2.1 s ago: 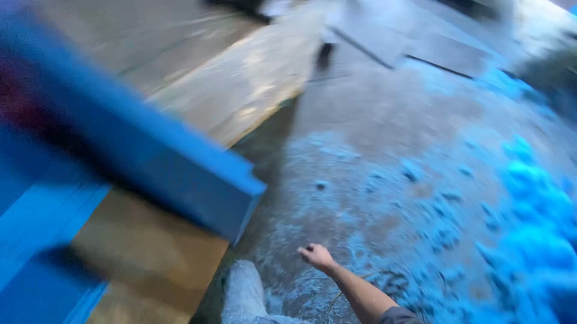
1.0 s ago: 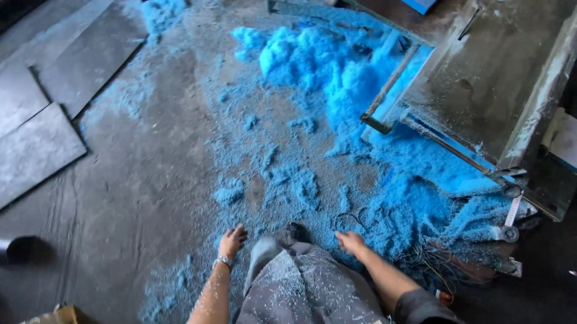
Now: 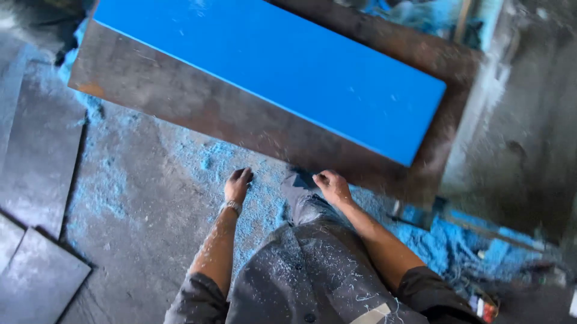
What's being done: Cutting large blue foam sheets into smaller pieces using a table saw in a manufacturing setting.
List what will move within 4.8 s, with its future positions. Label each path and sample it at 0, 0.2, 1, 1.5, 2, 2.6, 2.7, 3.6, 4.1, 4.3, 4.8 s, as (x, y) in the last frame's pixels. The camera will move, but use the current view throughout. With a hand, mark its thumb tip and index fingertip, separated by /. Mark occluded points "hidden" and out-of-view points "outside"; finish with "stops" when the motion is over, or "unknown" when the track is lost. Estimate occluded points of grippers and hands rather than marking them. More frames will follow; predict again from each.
long blue foam sheet: (270, 63) (270, 63) (263, 21) (266, 44) (302, 57) (287, 41) (283, 39) (282, 60) (294, 72) (292, 73) (310, 72)
left hand: (247, 169)/(249, 170) (219, 109)/(217, 113) outside outside outside outside outside outside outside outside outside
right hand: (313, 179)/(318, 180) (273, 104)/(277, 101) outside outside (310, 2)/outside (359, 10)/(367, 22) (399, 2)/(404, 12) (386, 43)/(386, 64) (396, 63)/(392, 78) (400, 66)/(395, 83) (398, 58)/(408, 79)

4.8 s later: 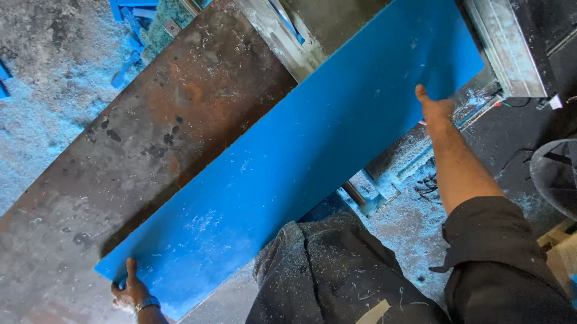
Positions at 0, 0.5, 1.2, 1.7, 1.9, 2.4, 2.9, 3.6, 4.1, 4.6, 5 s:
long blue foam sheet: (302, 148) (310, 135) (309, 138) (307, 128) (307, 125) (282, 133) (269, 133) (270, 127) (270, 124) (267, 127) (271, 121)
left hand: (132, 257)/(114, 282) (137, 252)/(123, 274) (122, 259)/(123, 273) (115, 257)/(116, 270) (115, 253)/(109, 271) (262, 197)/(217, 180) (275, 198)/(239, 167) (288, 192)/(245, 166) (287, 191)/(243, 165) stops
right hand: (417, 88)/(443, 88) (421, 80)/(442, 82) (417, 85)/(433, 85) (415, 76)/(434, 69) (414, 73)/(429, 66) (386, 92)/(410, 68) (375, 110)/(373, 68) (390, 98)/(390, 56) stops

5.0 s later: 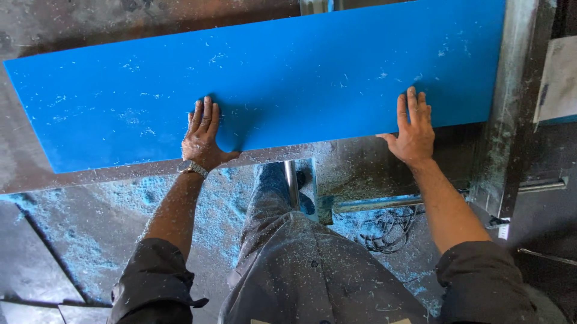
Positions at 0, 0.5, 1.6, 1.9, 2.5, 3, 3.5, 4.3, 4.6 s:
long blue foam sheet: (269, 84) (270, 82) (269, 78) (270, 74) (271, 72) (271, 70) (269, 70) (273, 66) (273, 66)
left hand: (238, 155)/(214, 103) (238, 156)/(213, 103) (233, 155)/(208, 100) (233, 152)/(207, 99) (232, 150)/(207, 95) (231, 148)/(205, 92) (230, 148)/(203, 89) (226, 141)/(197, 82) (226, 139)/(198, 78)
right hand: (378, 135)/(402, 96) (378, 135)/(402, 95) (376, 131)/(400, 92) (376, 130)/(400, 91) (376, 126)/(401, 86) (377, 123)/(401, 84) (376, 121)/(402, 80) (379, 115)/(401, 74) (380, 112)/(402, 70)

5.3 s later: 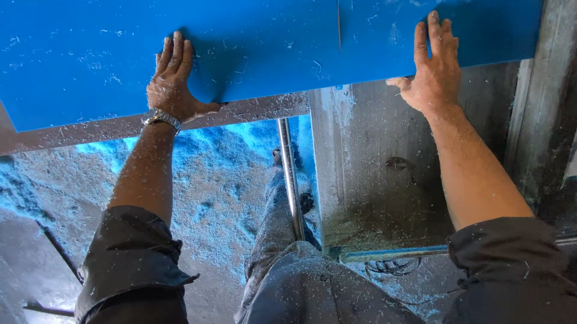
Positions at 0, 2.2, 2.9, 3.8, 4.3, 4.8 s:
long blue foam sheet: (269, 36) (68, 70) (106, 107) (160, 248) (171, 261) (187, 221)
left hand: (220, 113)/(186, 40) (121, 103)/(90, 104) (153, 152)/(168, 141) (192, 288)/(198, 272) (101, 270)/(71, 279) (79, 230)/(66, 240)

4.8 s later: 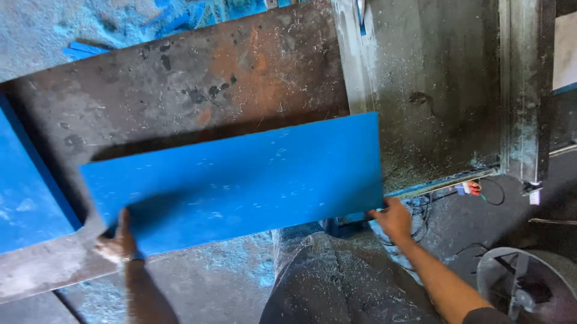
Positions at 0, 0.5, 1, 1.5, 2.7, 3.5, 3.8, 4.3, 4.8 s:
long blue foam sheet: (242, 182) (341, 127) (394, 95) (398, 84) (410, 89) (406, 82) (404, 76) (403, 71) (402, 67)
left hand: (125, 210)/(106, 228) (226, 168)/(202, 182) (274, 135)/(252, 151) (274, 127)/(254, 144) (342, 171)/(319, 126) (336, 166)/(313, 118) (335, 163)/(312, 112) (333, 158)/(310, 106) (333, 154)/(310, 104)
right hand: (370, 213)/(383, 202) (464, 155)/(469, 155) (499, 113)/(500, 121) (501, 104)/(502, 112) (459, 136)/(480, 98) (454, 128)/(475, 90) (452, 124)/(473, 86) (452, 119)/(471, 80) (451, 115)/(471, 77)

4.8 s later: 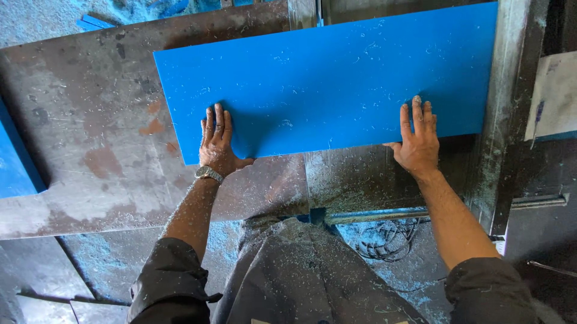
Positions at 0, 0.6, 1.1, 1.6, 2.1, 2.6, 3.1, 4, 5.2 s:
long blue foam sheet: (330, 86) (331, 81) (335, 83) (335, 84) (334, 67) (332, 50) (330, 41) (320, 32) (320, 15)
left hand: (252, 163)/(226, 111) (255, 160)/(228, 110) (255, 161)/(228, 111) (254, 162)/(228, 110) (253, 148)/(225, 93) (250, 132)/(222, 73) (251, 119)/(220, 59) (244, 102)/(211, 38) (243, 82)/(208, 15)
right hand: (385, 143)/(405, 106) (388, 143)/(409, 104) (388, 143)/(410, 105) (388, 143)/(409, 106) (390, 127)/(409, 88) (390, 109)/(410, 66) (392, 97)/(414, 49) (385, 79)/(407, 33) (386, 58)/(407, 9)

